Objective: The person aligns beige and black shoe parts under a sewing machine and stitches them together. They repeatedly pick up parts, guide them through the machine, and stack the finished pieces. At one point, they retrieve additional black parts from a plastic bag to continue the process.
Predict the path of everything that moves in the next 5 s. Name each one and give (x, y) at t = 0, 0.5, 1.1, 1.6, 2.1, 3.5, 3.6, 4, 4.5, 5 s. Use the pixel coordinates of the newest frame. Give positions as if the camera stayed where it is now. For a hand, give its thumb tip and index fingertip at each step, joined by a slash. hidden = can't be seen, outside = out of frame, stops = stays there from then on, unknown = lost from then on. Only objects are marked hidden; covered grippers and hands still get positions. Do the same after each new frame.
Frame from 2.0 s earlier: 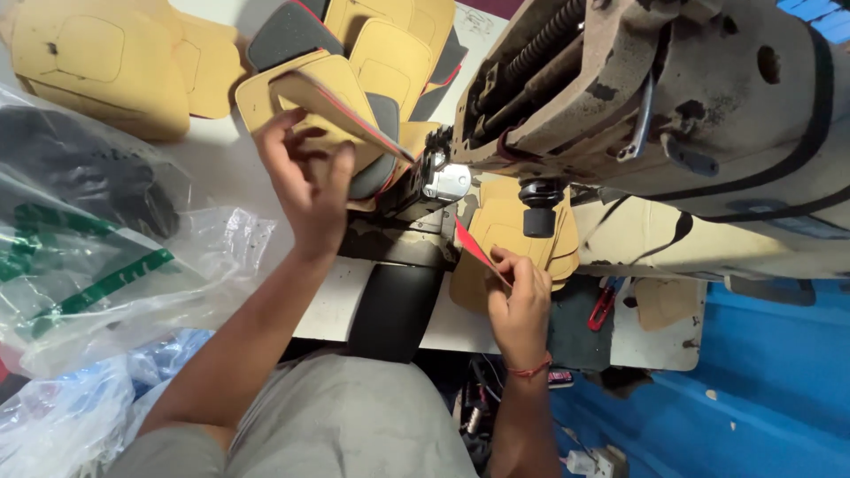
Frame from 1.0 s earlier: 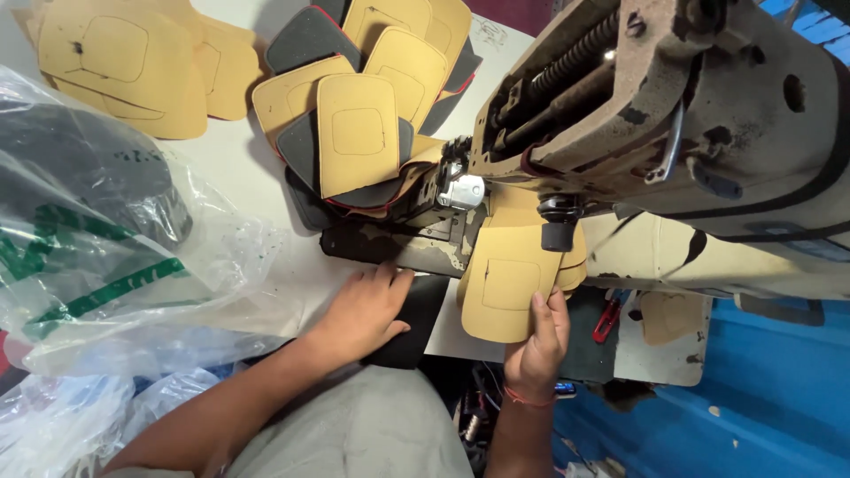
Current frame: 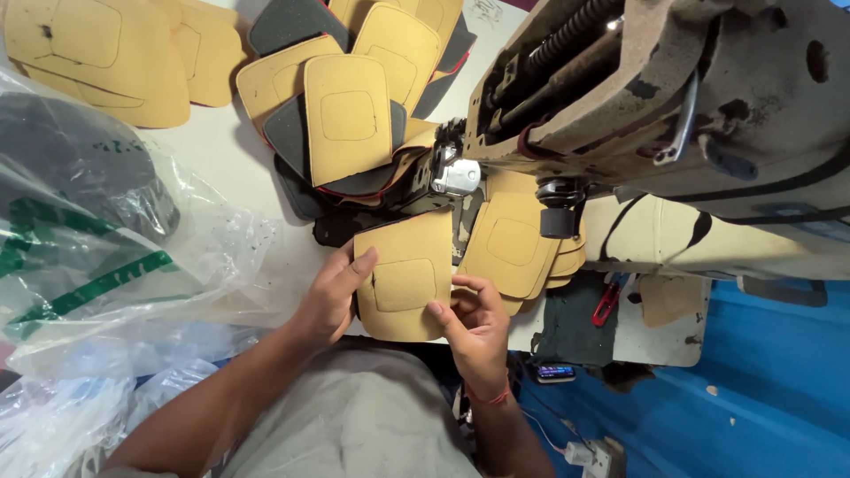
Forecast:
beige shoe part with red reverse side: (404, 278) (394, 266) (385, 241) (384, 237) (385, 240) (392, 235) (390, 230) (388, 229) (389, 200) (394, 146)
left hand: (371, 250)/(394, 235) (370, 252)/(386, 230) (365, 214)/(384, 192) (365, 210)/(384, 189) (366, 213)/(385, 190) (371, 218)/(383, 183) (373, 247)/(378, 204) (369, 253)/(382, 235) (377, 235)/(388, 227) (385, 176)/(396, 168)
right hand: (435, 305)/(447, 279) (435, 300)/(458, 268) (442, 253)/(430, 262) (706, 272)/(755, 267) (632, 279)/(656, 262) (450, 287)/(444, 273) (435, 292)/(428, 279) (429, 294)/(414, 291) (436, 266)/(418, 272) (430, 248)/(412, 252)

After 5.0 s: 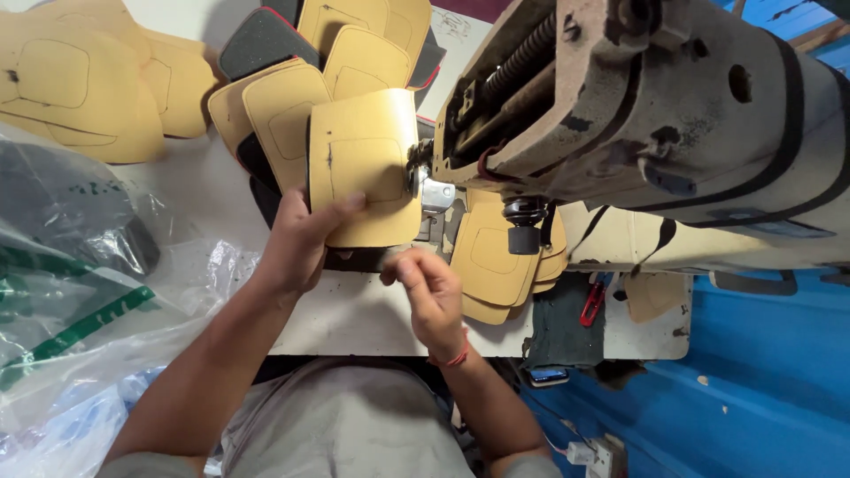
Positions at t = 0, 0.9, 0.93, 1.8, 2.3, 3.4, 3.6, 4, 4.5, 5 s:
beige shoe part with red reverse side: (363, 169) (344, 197) (344, 197) (343, 169) (340, 183) (356, 221) (356, 220) (362, 210) (363, 163) (365, 137)
left hand: (355, 199)/(367, 190) (353, 222)/(351, 216) (353, 222)/(353, 218) (380, 191)/(384, 191) (352, 209)/(368, 218) (345, 240)/(306, 193) (342, 247)/(308, 205) (361, 255)/(327, 204) (369, 205)/(332, 153) (371, 174)/(335, 121)
right hand: (405, 264)/(389, 270) (388, 302)/(387, 300) (388, 302)/(387, 301) (386, 300)/(386, 298) (385, 300)/(386, 299) (384, 292)/(381, 298) (391, 287)/(384, 299) (408, 270)/(398, 286) (436, 252)/(425, 244) (648, 273)/(693, 269)

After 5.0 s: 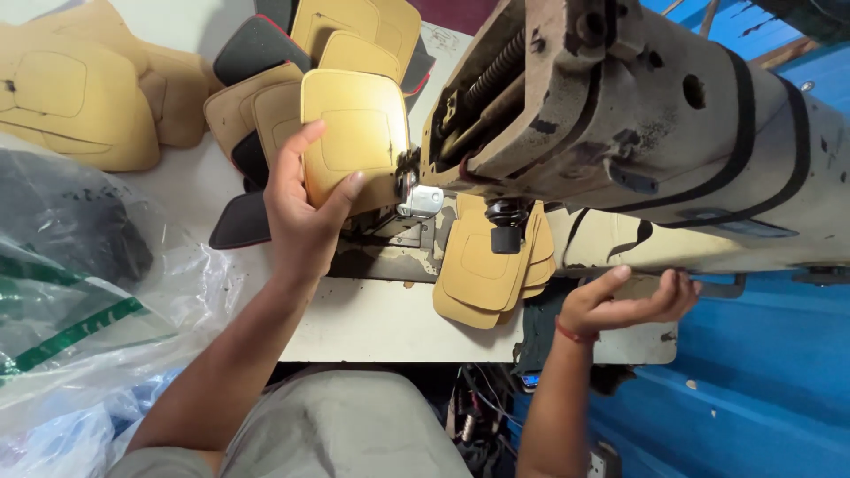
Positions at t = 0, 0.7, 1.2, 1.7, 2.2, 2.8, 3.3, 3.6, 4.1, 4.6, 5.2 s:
beige shoe part with red reverse side: (353, 139) (328, 174) stops
clear plastic bag with green print: (96, 271) (96, 271) (96, 271) outside outside (53, 289) (66, 299) (115, 279) (114, 290) (106, 291) (29, 300)
stack of black shoe parts: hidden hidden hidden hidden hidden hidden hidden hidden (147, 271) (186, 295) (239, 264)
left hand: (358, 176)/(323, 123) (114, 323)/(33, 339) (136, 406)/(28, 316) (72, 301)/(63, 306) (6, 343)/(51, 278) outside outside outside outside (8, 198)/(12, 210) outside
right hand: (631, 273)/(673, 268) (620, 274)/(633, 273) (188, 362)/(173, 325) (177, 313)/(185, 261) (92, 354)/(62, 312) (127, 251)/(139, 224) (122, 287)/(121, 249) (216, 280)/(208, 256) (210, 290)/(207, 265) (228, 311)/(235, 277) (278, 298)/(296, 247)

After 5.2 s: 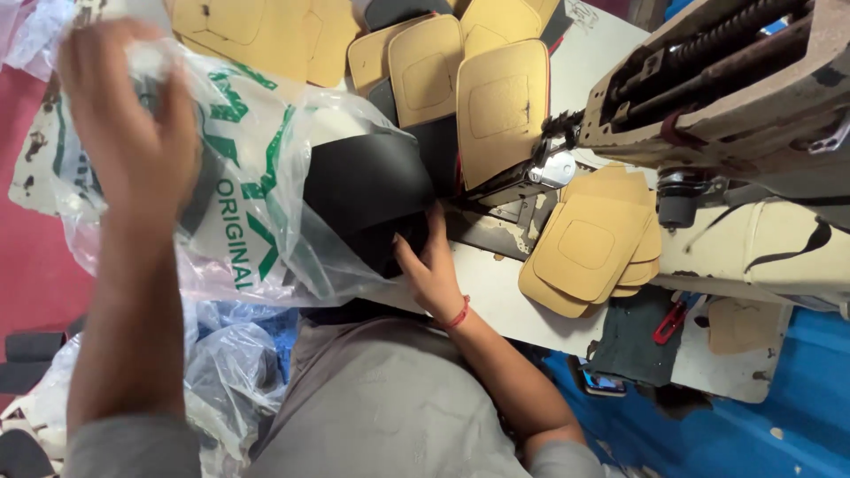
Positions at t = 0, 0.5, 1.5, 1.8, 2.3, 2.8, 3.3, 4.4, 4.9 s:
stack of black shoe parts: (372, 197) (388, 211) (388, 222) (396, 230) (470, 279) (464, 280) (468, 276) (465, 276) (458, 273)
left hand: (162, 100)/(153, 69) (371, 262)/(381, 202) (348, 277)/(358, 208) (350, 277)/(342, 195) (372, 271)/(366, 211) (357, 221)/(354, 181) (315, 225)/(308, 215) (344, 220)/(333, 204) (377, 192)/(381, 157)
right hand: (398, 237)/(426, 193) (416, 223)/(426, 186) (406, 240)/(404, 214) (410, 250)/(424, 211) (521, 310)/(507, 281) (517, 306)/(501, 286) (523, 306)/(510, 283) (519, 308)/(506, 285) (494, 287)/(531, 256)

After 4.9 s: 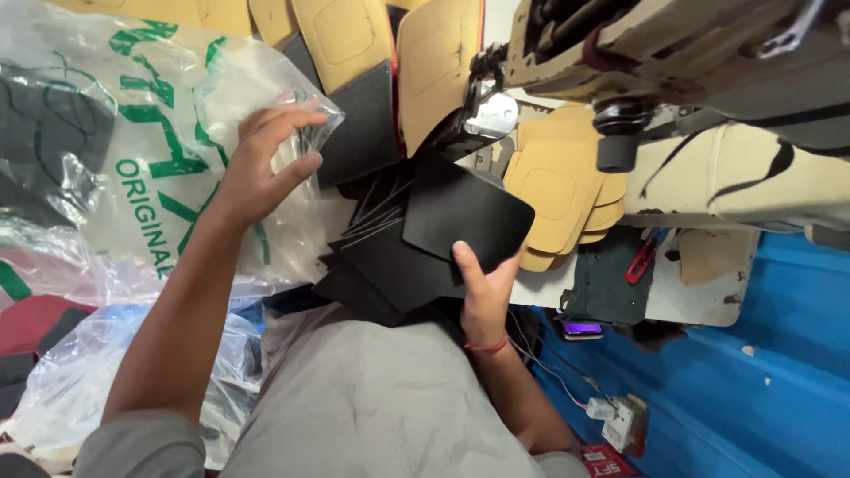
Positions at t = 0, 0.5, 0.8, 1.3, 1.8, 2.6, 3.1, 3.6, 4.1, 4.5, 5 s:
clear plastic bag with green print: (139, 159) (171, 153) (164, 172) (164, 172) (164, 172) (100, 148) (92, 150) (120, 139) (126, 148) stops
stack of black shoe parts: (425, 239) (422, 241) (425, 237) (429, 235) (433, 209) (399, 228) (398, 229) (404, 235) (407, 230) (401, 233) (419, 238)
red thread snips: (641, 259) (641, 259) (641, 259) (687, 282) (589, 244) (133, 67) stops
left hand: (320, 161)/(320, 121) (345, 183)/(330, 125) (388, 271)/(414, 229) (388, 269)/(413, 227) (377, 270)/(396, 223) (235, 144)/(211, 96) (255, 180)/(220, 132) (260, 148)/(236, 113) (225, 184)/(214, 176) (384, 265)/(376, 214) (389, 320)/(422, 300)
right hand: (463, 249)/(501, 211) (464, 248)/(484, 217) (501, 232)/(543, 209) (684, 271)/(696, 269) (246, 227)/(167, 228) (404, 244)/(417, 190) (441, 253)/(436, 231) (436, 251)/(448, 202) (448, 287)/(448, 271) (428, 279)/(403, 189) (461, 290)/(451, 272)

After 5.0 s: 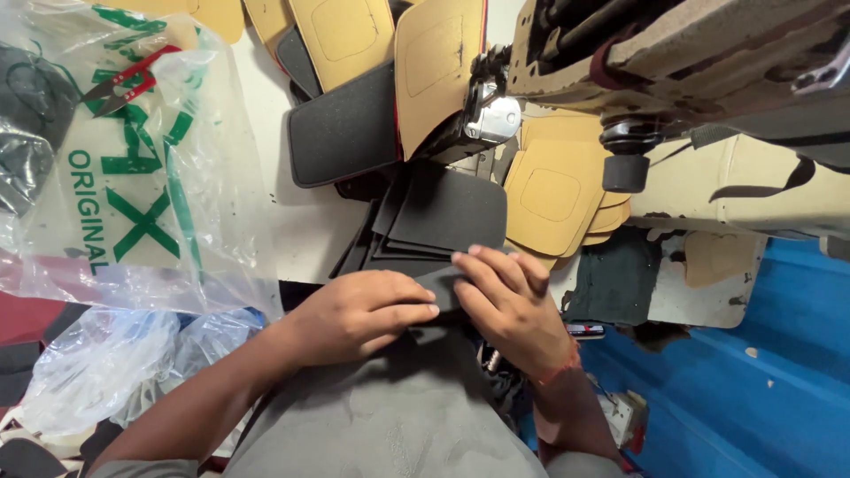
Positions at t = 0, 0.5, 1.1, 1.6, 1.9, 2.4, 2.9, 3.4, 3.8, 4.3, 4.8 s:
stack of black shoe parts: (428, 246) (491, 253) (383, 257) (316, 299) (314, 281) (391, 256) (421, 248) (436, 249) (433, 240) stops
black shoe lining piece: hidden hidden hidden hidden hidden hidden hidden hidden hidden (447, 215) (456, 231)
left hand: (397, 329)/(431, 310) (363, 283)/(363, 218) (370, 306)/(374, 256) (299, 322)/(316, 273) (297, 318)/(332, 273) (339, 290)/(364, 259) (393, 291)/(368, 219) (418, 266)/(389, 185) (417, 261)/(382, 198) (422, 262)/(416, 216) (416, 263)/(417, 244)
right hand: (469, 299)/(459, 280) (528, 294)/(534, 240) (431, 334)/(430, 277) (408, 298)/(417, 210) (422, 299)/(422, 210) (471, 289)/(464, 238) (501, 261)/(529, 214) (485, 274)/(511, 216) (461, 248)/(502, 209) (551, 202)/(600, 189) (557, 207)/(584, 196)

